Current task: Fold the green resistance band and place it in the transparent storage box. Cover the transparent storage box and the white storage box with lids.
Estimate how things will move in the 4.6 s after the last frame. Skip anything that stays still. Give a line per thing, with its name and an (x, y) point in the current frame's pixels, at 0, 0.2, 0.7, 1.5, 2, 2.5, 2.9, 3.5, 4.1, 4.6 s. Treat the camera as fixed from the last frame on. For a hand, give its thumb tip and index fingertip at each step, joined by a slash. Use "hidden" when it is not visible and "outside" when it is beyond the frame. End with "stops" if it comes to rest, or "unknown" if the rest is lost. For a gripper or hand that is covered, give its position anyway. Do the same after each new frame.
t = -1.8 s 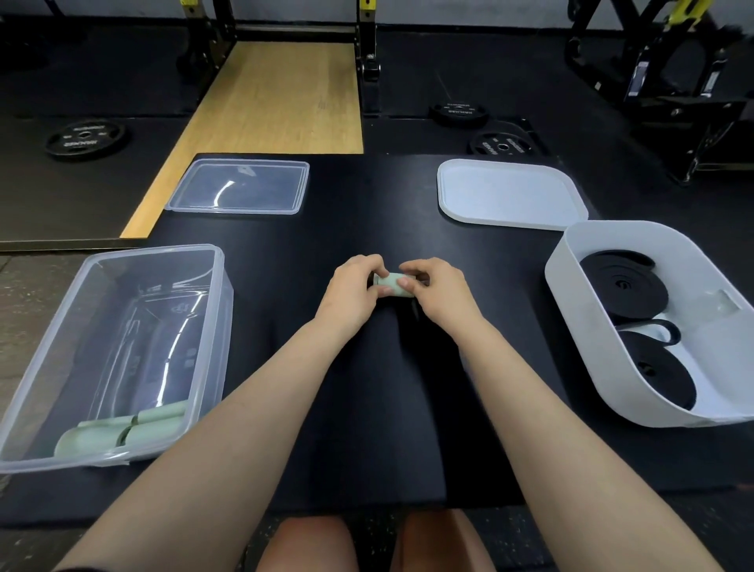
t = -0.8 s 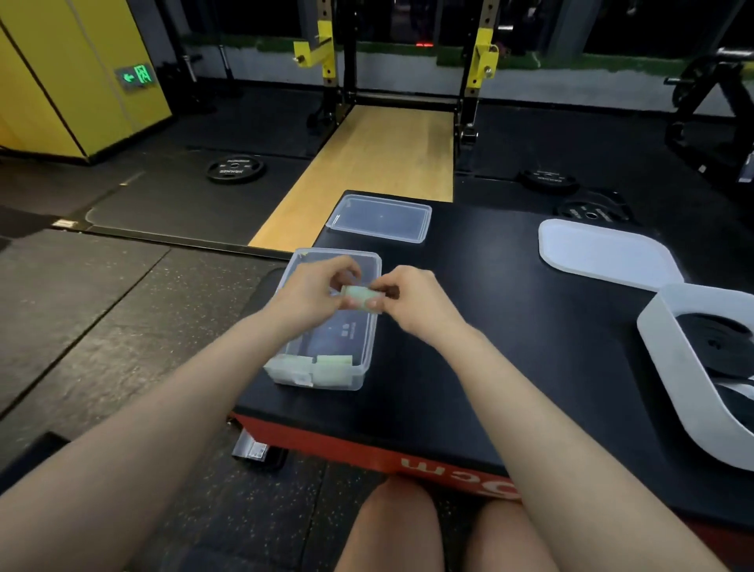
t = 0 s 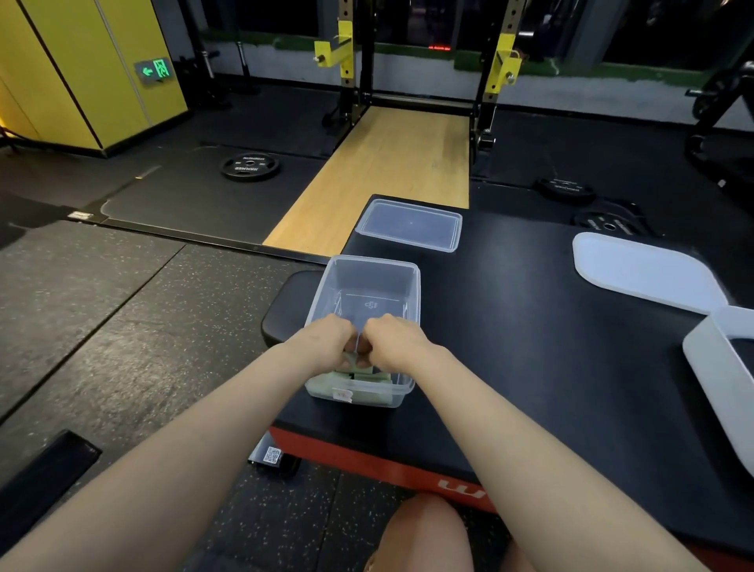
transparent plastic lid: (410, 224) (410, 224) (410, 224) (410, 224) (411, 226) (410, 223) (423, 199) (379, 236) (366, 300) (367, 309)
left hand: (339, 361)/(348, 351) (340, 360)/(349, 354) (344, 359)/(347, 345) (377, 221)/(375, 218) (369, 226)/(366, 224) (368, 232)/(354, 211) (370, 204)/(360, 193) (337, 233)/(343, 230) (313, 314)/(326, 301) (309, 317)/(317, 290)
right hand: (374, 351)/(363, 353) (375, 351)/(367, 352) (376, 342)/(372, 342) (446, 234)/(453, 233) (442, 231)/(452, 233) (458, 232)/(475, 222) (468, 204)/(473, 194) (399, 278)/(397, 263) (392, 333)/(402, 312) (391, 332)/(410, 303)

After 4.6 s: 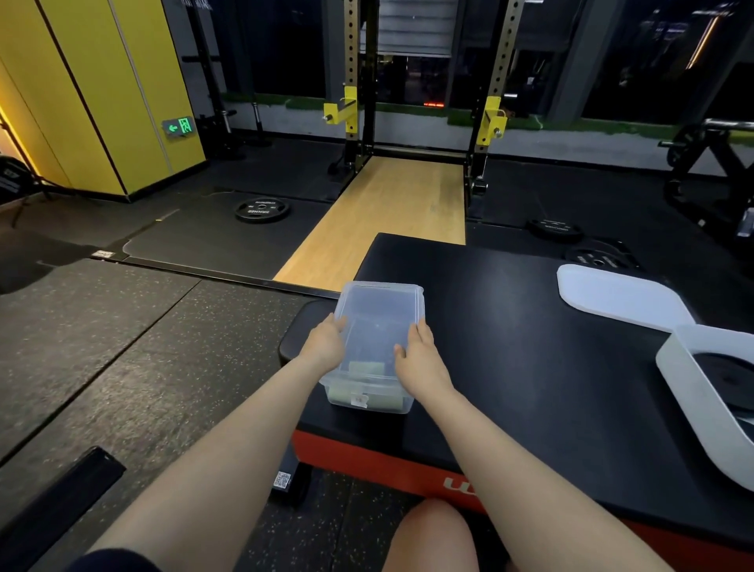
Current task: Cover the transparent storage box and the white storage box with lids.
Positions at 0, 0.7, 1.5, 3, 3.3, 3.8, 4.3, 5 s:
transparent plastic lid: (376, 333) (377, 335) (359, 317) stops
white plastic lid: (623, 297) (623, 297) (623, 297) (608, 279) (616, 272) (680, 287) (680, 307) (738, 385)
left hand: (331, 332)/(336, 310) (367, 326)/(372, 296) (566, 297)/(552, 277) (560, 272)/(554, 250) (562, 264)/(558, 237) (627, 258)/(610, 237) (659, 268)/(657, 271) (718, 357)/(723, 349)
right hand: (400, 342)/(416, 320) (415, 341)/(430, 315) (607, 315)/(617, 301) (671, 285)/(683, 289) (693, 284)/(702, 293) outside outside/(750, 327) outside

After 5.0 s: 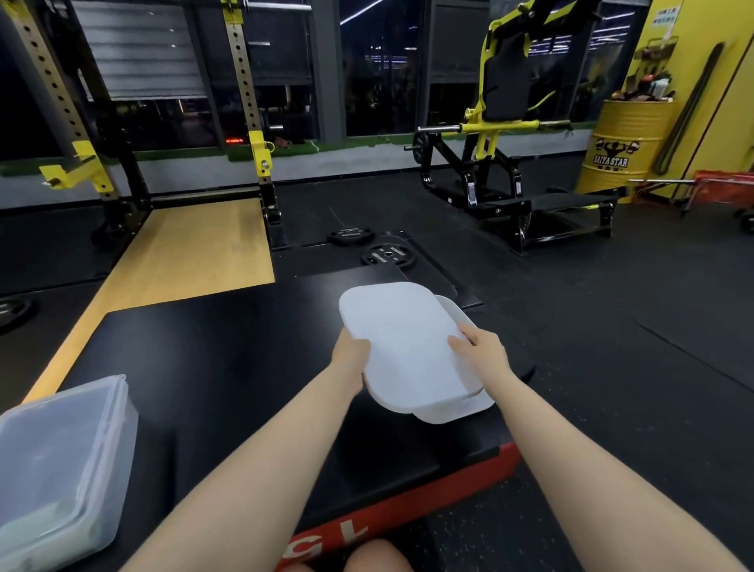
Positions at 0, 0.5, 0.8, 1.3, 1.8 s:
white plastic lid: (409, 346) (438, 350) stops
left hand: (371, 337)/(380, 326) (408, 350)/(410, 346) (400, 352)/(409, 343) (401, 350)/(395, 338) (402, 349)/(385, 331)
right hand: (454, 342)/(465, 350) (474, 339)/(482, 323) stops

